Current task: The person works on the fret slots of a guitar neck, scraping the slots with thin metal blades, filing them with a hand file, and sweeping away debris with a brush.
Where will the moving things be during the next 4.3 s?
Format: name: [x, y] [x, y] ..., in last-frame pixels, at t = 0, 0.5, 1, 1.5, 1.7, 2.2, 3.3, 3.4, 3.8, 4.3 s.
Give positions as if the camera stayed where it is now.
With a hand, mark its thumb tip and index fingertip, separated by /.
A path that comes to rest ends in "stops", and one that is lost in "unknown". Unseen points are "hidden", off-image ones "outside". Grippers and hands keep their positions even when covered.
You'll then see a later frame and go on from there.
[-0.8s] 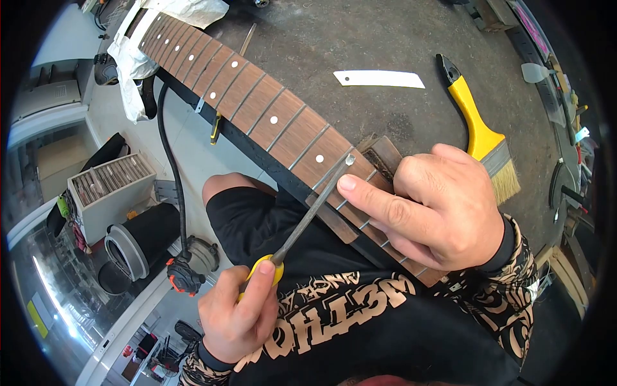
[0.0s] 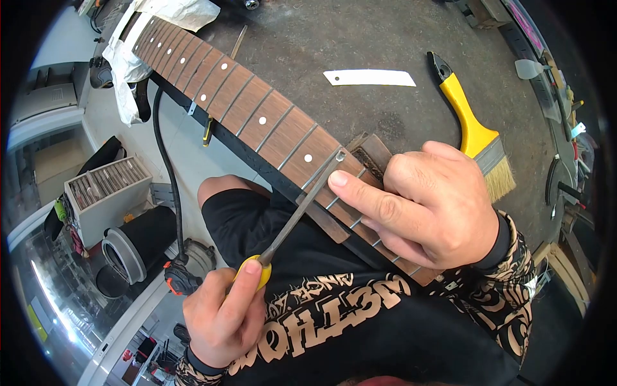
hand file with yellow and black handle: [267, 255] [265, 255] [270, 246] outside outside outside outside stops
thin snap-off metal blade: [370, 77] [370, 77] [370, 77] [370, 77] [366, 77] [348, 90] [334, 154] [338, 155] stops
left hand: [247, 293]/[253, 261] [246, 294]/[251, 260] [253, 284]/[249, 250] [252, 56]/[237, 2] outside outside [304, 181]/[312, 171] [307, 182]/[318, 174] [309, 183]/[319, 176] [313, 182]/[321, 172]
right hand: [380, 220]/[332, 181] [378, 220]/[331, 180] [378, 218]/[331, 179] [414, 104]/[404, 72] [411, 91]/[405, 73] [405, 98]/[400, 87] [365, 140]/[362, 128] [367, 143]/[367, 132] [364, 143]/[367, 132] [367, 142]/[371, 127]

